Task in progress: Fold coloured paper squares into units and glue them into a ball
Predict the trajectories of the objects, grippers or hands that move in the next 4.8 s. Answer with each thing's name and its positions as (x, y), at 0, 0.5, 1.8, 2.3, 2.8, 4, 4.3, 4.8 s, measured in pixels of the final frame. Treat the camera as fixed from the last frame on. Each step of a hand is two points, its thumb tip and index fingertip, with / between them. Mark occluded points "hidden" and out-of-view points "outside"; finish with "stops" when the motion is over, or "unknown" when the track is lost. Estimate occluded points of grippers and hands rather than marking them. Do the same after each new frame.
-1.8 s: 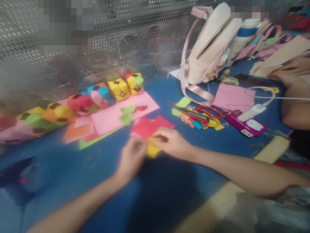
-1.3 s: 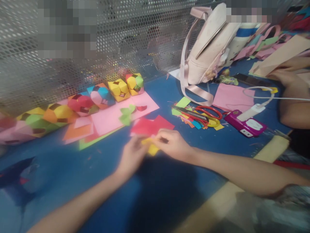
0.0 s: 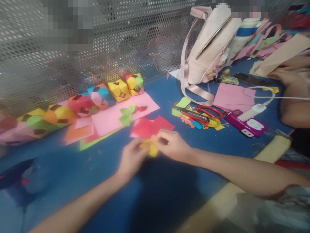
yellow folded paper unit: (152, 148) (154, 153) hidden outside (102, 152) (130, 149) (132, 149) (132, 151)
dark blue hot glue gun: (20, 181) (20, 181) (12, 183) (108, 155) (153, 142) (148, 154) stops
left hand: (149, 146)/(149, 145) (148, 153)/(152, 150) unknown
right hand: (155, 141)/(160, 146) (159, 131)/(162, 141) outside/(27, 191) (104, 170)/(108, 175) (147, 154)/(142, 155) (147, 163)/(150, 162) (148, 163)/(150, 163) (152, 165)/(151, 161)

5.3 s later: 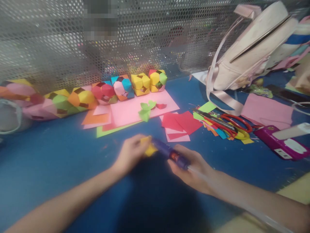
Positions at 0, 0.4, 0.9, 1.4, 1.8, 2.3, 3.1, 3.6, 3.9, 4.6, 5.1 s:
yellow folded paper unit: (149, 146) (149, 146) (149, 146) (149, 147) (149, 145) (150, 149) (156, 184) (154, 185) (156, 188) (158, 196) (156, 189)
dark blue hot glue gun: (171, 154) (173, 153) (171, 154) (172, 155) (173, 153) (169, 141) (169, 144) stops
left hand: (152, 141)/(150, 146) (151, 141)/(150, 145) (151, 141)/(149, 146) (150, 142)/(149, 147) (149, 141)/(149, 145) (150, 144)/(150, 146) (154, 174)/(154, 177) (150, 174)/(151, 176) (149, 174)/(151, 179) (150, 179)/(152, 184) (145, 176)/(149, 178)
right hand: (171, 165)/(170, 161) (171, 164)/(173, 162) (172, 164)/(174, 163) (173, 164)/(173, 163) (172, 159)/(173, 162) (167, 147)/(167, 143) (168, 186)/(167, 174) (158, 177)/(159, 177) (162, 177)/(160, 181) (159, 179)/(160, 185) (160, 175)/(158, 179)

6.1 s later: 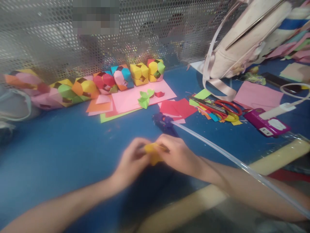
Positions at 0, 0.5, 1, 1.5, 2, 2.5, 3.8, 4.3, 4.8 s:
left hand: (152, 154)/(150, 148) (148, 147)/(148, 147) (135, 136)/(140, 137) (139, 136)/(141, 141) (147, 150)/(140, 148) (147, 152)/(146, 144) (143, 138)/(142, 144) (136, 135)/(133, 148) (143, 139)/(143, 144)
right hand: (157, 146)/(160, 153) (153, 154)/(154, 153) (155, 145)/(156, 147) (155, 145)/(156, 146) (153, 149)/(154, 147) (153, 149)/(154, 147) (155, 154)/(153, 156) (155, 154)/(151, 154) (151, 155)/(149, 153)

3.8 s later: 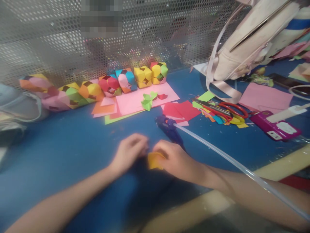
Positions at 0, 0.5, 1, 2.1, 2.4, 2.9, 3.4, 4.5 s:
left hand: (146, 140)/(146, 145) (139, 137)/(137, 149) (147, 140)/(146, 145) (171, 184)/(172, 189) (153, 170)/(150, 173) (172, 179)/(163, 190) (182, 180)/(182, 195) (156, 152)/(156, 152)
right hand: (158, 156)/(156, 157) (158, 156)/(155, 156) (154, 157)/(153, 155) (201, 150)/(197, 158) (215, 111)/(217, 117) (193, 184)/(189, 181) (187, 182)/(186, 184) (176, 144)/(173, 130)

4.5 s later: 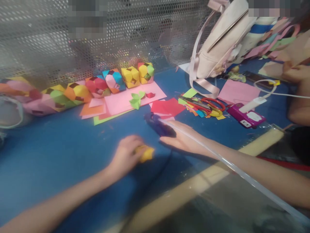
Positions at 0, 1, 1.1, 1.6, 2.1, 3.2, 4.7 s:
yellow folded paper unit: (146, 153) (139, 128) (139, 129) (140, 132) stops
dark blue hot glue gun: (160, 126) (161, 137) (160, 137) (157, 137) (158, 137) (158, 136) (160, 132)
left hand: (144, 148)/(145, 149) (140, 124)/(141, 125) (141, 125)/(141, 124) (143, 127)/(142, 128) stops
right hand: (162, 138)/(159, 126) (161, 143)/(161, 141) (162, 142)/(161, 140) (162, 142)/(163, 142) (162, 142)/(165, 141) (162, 142)/(166, 142) (159, 136)/(164, 138)

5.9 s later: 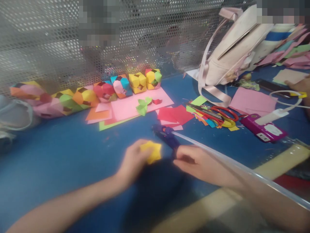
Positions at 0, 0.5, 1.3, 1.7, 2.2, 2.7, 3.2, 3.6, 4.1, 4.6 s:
yellow folded paper unit: (152, 151) (161, 163) (161, 165) (162, 167) (161, 162) (161, 157) (159, 161) (160, 163) (153, 149) (153, 147)
left hand: (154, 148)/(153, 147) (156, 155)/(157, 153) (155, 155)/(158, 158) (156, 156)/(158, 158) (155, 152)/(154, 155) (155, 151)/(155, 155) (158, 156)/(156, 157) (157, 154)/(158, 159) (148, 143)/(150, 144) (151, 145)/(151, 142)
right hand: (175, 160)/(183, 165) (166, 155)/(169, 159) (163, 153)/(165, 158) (163, 155)/(165, 160) (167, 153)/(163, 155) (164, 156)/(163, 151) (166, 156)/(168, 163) (167, 155)/(169, 163) (175, 151)/(177, 159) (164, 141)/(163, 132)

